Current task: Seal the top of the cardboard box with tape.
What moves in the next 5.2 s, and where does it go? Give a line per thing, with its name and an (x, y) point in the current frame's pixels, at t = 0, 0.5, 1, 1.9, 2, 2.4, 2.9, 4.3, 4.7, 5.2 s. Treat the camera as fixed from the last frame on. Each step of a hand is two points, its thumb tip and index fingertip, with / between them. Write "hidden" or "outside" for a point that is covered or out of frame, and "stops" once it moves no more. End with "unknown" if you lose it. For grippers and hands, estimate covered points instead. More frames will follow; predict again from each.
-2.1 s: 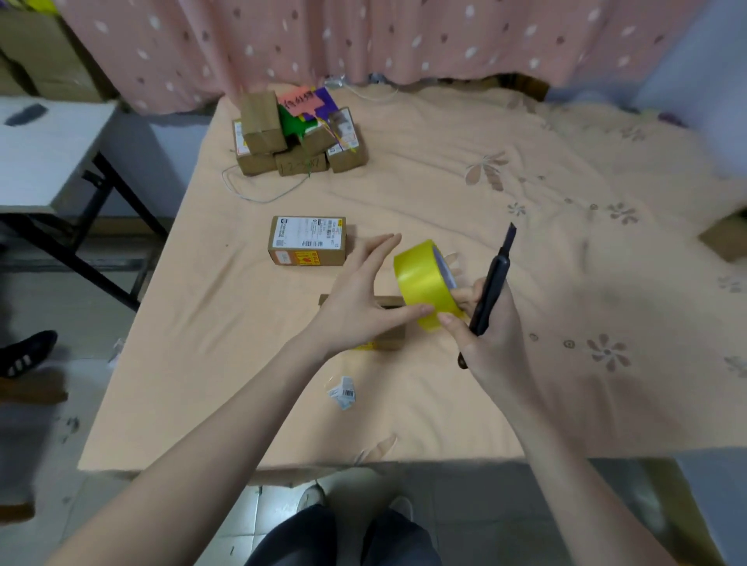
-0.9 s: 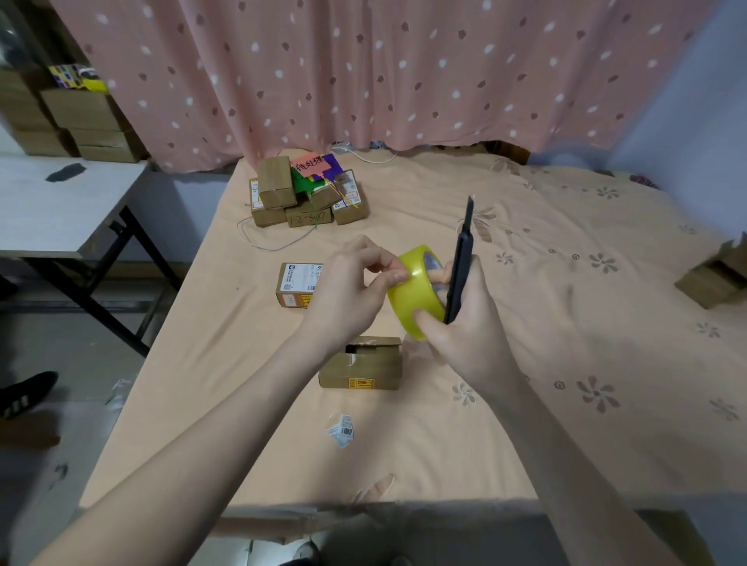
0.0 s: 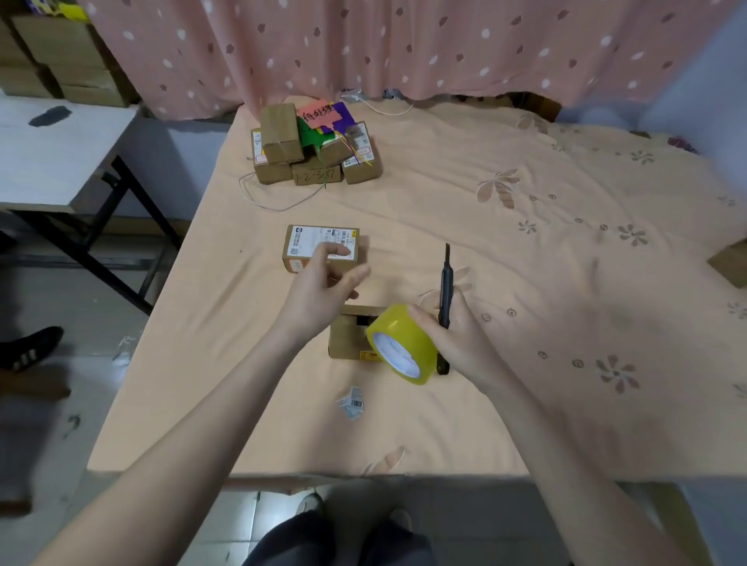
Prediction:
yellow tape roll: (403, 344) (415, 344) (407, 317) (382, 312) (378, 312) (365, 309) (364, 313) (418, 321) (445, 347) (444, 356)
black utility knife: (446, 306) (424, 298) (414, 281) (378, 285) (373, 286) (355, 285) (356, 282) (418, 280) (433, 302) (429, 312)
cardboard box with shipping label and handwriting: (356, 335) (356, 335) (366, 323) (365, 330) (365, 330) (365, 330) (364, 331) (378, 332) (385, 335) (384, 336)
left hand: (365, 267)/(353, 260) (337, 302)/(347, 306) (336, 329)/(340, 302) (321, 311)/(330, 320) (320, 312)/(324, 326) (318, 323)/(322, 329) (327, 323)/(321, 325) (383, 359)/(348, 312) (383, 364)/(354, 314) (382, 366)/(366, 317)
right hand: (406, 310)/(431, 312) (397, 327)/(426, 314) (393, 309)/(419, 297) (371, 310)/(388, 292) (371, 309)/(384, 292) (368, 306)/(367, 290) (368, 307)/(367, 291) (395, 307)/(424, 296) (416, 333)/(434, 303) (417, 344)/(438, 318)

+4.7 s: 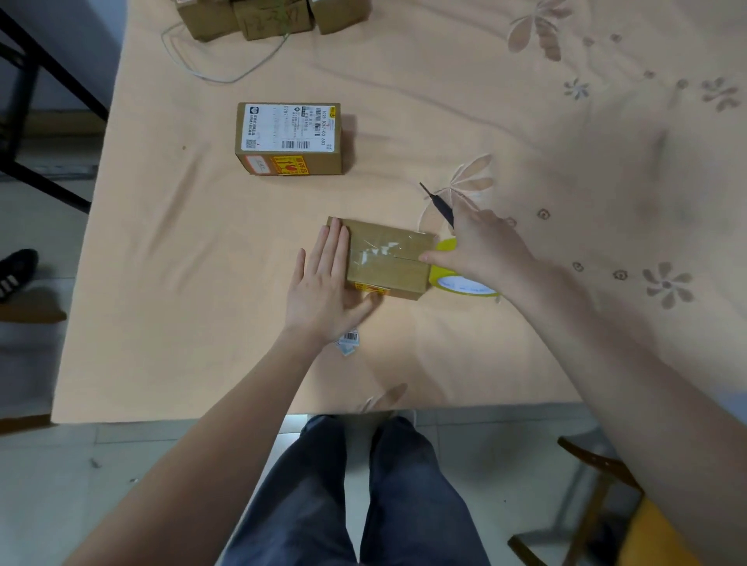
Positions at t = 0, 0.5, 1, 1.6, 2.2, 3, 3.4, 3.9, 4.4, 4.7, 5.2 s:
yellow tape roll: (460, 271) (456, 280) (456, 281) (465, 276) (488, 276) (494, 296) stops
black utility knife: (444, 209) (438, 221) (434, 221) (506, 245) (497, 218) (471, 282) (474, 274) (464, 275) (471, 307) (476, 302) (489, 265)
cardboard box with shipping label and handwriting: (379, 258) (378, 258) (376, 259) (378, 256) (379, 263) (386, 267) (404, 265) (408, 265) (410, 258) (416, 246) (421, 232)
left hand: (380, 291)/(339, 229) (378, 294)/(355, 232) (423, 306)/(388, 242) (449, 313)/(429, 251) (445, 314)/(424, 254) (448, 303)/(424, 227) (465, 307)/(435, 228) (472, 303)/(434, 228) (469, 296)/(425, 217) (462, 286)/(415, 202) (440, 275)/(388, 194)
right hand: (421, 252)/(445, 209) (422, 264)/(450, 228) (418, 261)/(439, 231) (476, 248)/(488, 248) (473, 250)/(505, 235) (476, 294)/(474, 286) (484, 286)/(476, 271) (480, 282)/(467, 260) (493, 314)/(477, 314) (473, 305)/(471, 291) (435, 262)/(468, 268)

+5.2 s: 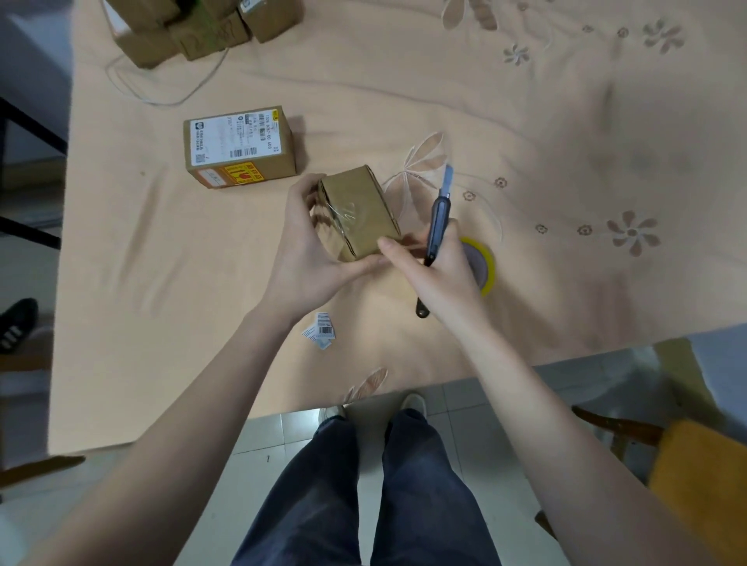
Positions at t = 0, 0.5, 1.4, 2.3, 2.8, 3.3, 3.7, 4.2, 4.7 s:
black utility knife: (435, 237) (389, 206) (378, 217) (404, 221) (339, 251) (369, 270) stops
cardboard box with shipping label and handwriting: (355, 214) (314, 236) (303, 245) (306, 223) (279, 277) (260, 280) (266, 281) (190, 167) (169, 94)
left hand: (386, 254)/(327, 184) (307, 247)/(289, 200) (318, 234)/(303, 219) (336, 265)/(274, 188) (315, 310)/(293, 235) (257, 262)/(244, 233) (211, 279)/(234, 284) (209, 199)/(159, 170) (186, 151)/(163, 111)
right hand: (379, 242)/(415, 243) (312, 245)/(367, 214) (313, 256)/(357, 225) (387, 210)/(388, 206) (348, 237)/(350, 224) (269, 262)/(272, 229) (318, 236)/(333, 213) (265, 179)/(273, 124) (247, 132)/(244, 88)

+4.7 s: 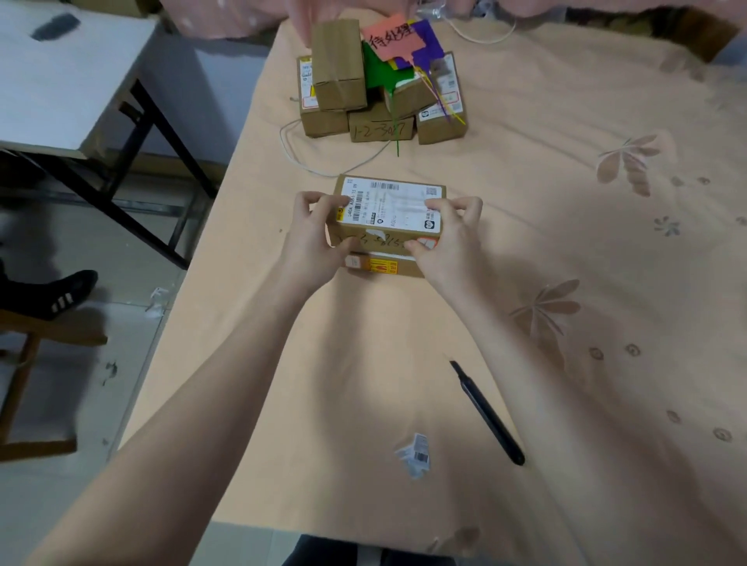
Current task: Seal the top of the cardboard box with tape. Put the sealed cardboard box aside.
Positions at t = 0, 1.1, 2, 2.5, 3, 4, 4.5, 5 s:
left hand: (350, 242)/(343, 202) outside outside outside outside outside outside outside
right hand: (413, 241)/(426, 204) outside outside outside outside outside outside outside

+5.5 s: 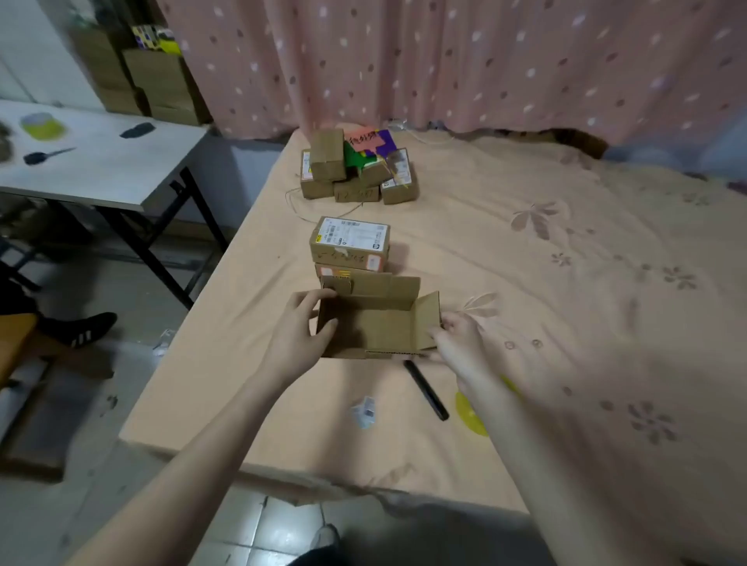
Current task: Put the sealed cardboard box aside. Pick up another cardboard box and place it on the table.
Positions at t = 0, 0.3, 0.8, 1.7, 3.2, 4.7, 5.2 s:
yellow tape roll: (479, 408) (479, 408) (479, 408) (499, 391) (409, 379) (332, 421) (325, 428)
open cardboard box with small red-edged sticker: (376, 317) (344, 338) (347, 337) (356, 344) (356, 344) (345, 335) (347, 335)
left hand: (332, 322)/(336, 296) (289, 336)/(301, 314) (324, 320)/(328, 298) (426, 370)/(446, 359) (379, 296)/(379, 302) (339, 349)/(336, 350) (337, 358)/(340, 322)
right hand: (430, 333)/(419, 332) (401, 359)/(390, 358) (394, 340)/(402, 335) (480, 390)/(494, 397) (385, 333)/(385, 359) (329, 375)/(333, 383) (329, 381)/(335, 372)

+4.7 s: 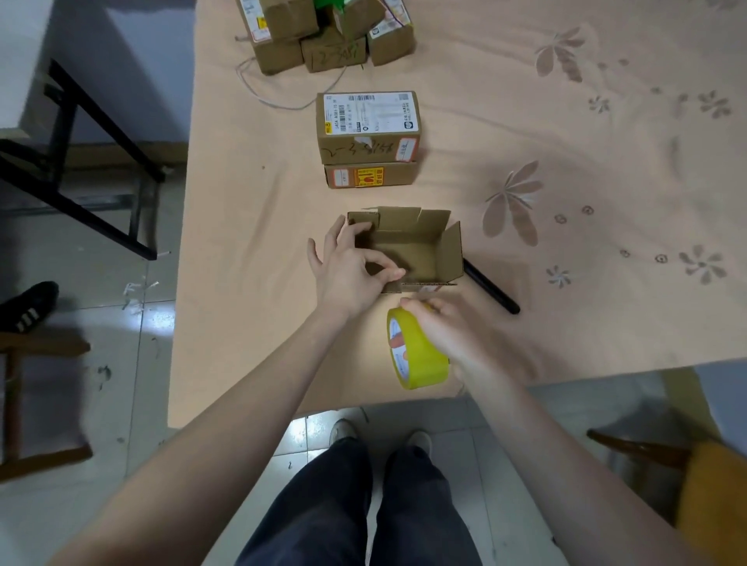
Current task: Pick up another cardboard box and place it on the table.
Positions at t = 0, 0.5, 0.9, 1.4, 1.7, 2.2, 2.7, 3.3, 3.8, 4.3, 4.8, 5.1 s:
yellow tape roll: (417, 347) (407, 353) (403, 351) (407, 342) (410, 334) (410, 330) (413, 318) (410, 312) (410, 311) (409, 298) (413, 292) (415, 305)
open cardboard box with small red-edged sticker: (405, 249) (402, 248) (406, 250) (406, 248) (404, 249) (402, 249) (397, 246) (393, 236) (390, 233) (393, 231) (400, 221) (402, 233)
left hand: (402, 266)/(397, 269) (397, 277)/(387, 235) (354, 269)/(383, 249) (391, 278)/(403, 277) (386, 280)/(403, 278) (411, 272)/(401, 277) (407, 259)/(394, 262) (404, 253)/(390, 248) (399, 257)/(382, 262) (408, 248)/(382, 249) (411, 229)/(394, 239) (412, 226)/(397, 238)
right hand: (404, 299)/(404, 307) (399, 306)/(398, 294) (396, 304)/(395, 289) (401, 296)/(397, 289) (401, 288)/(403, 292) (398, 285)/(399, 290) (409, 298)/(401, 321) (399, 273)/(395, 297) (395, 270)/(392, 295) (396, 277)/(393, 290) (407, 270)/(401, 283) (407, 270)/(403, 294)

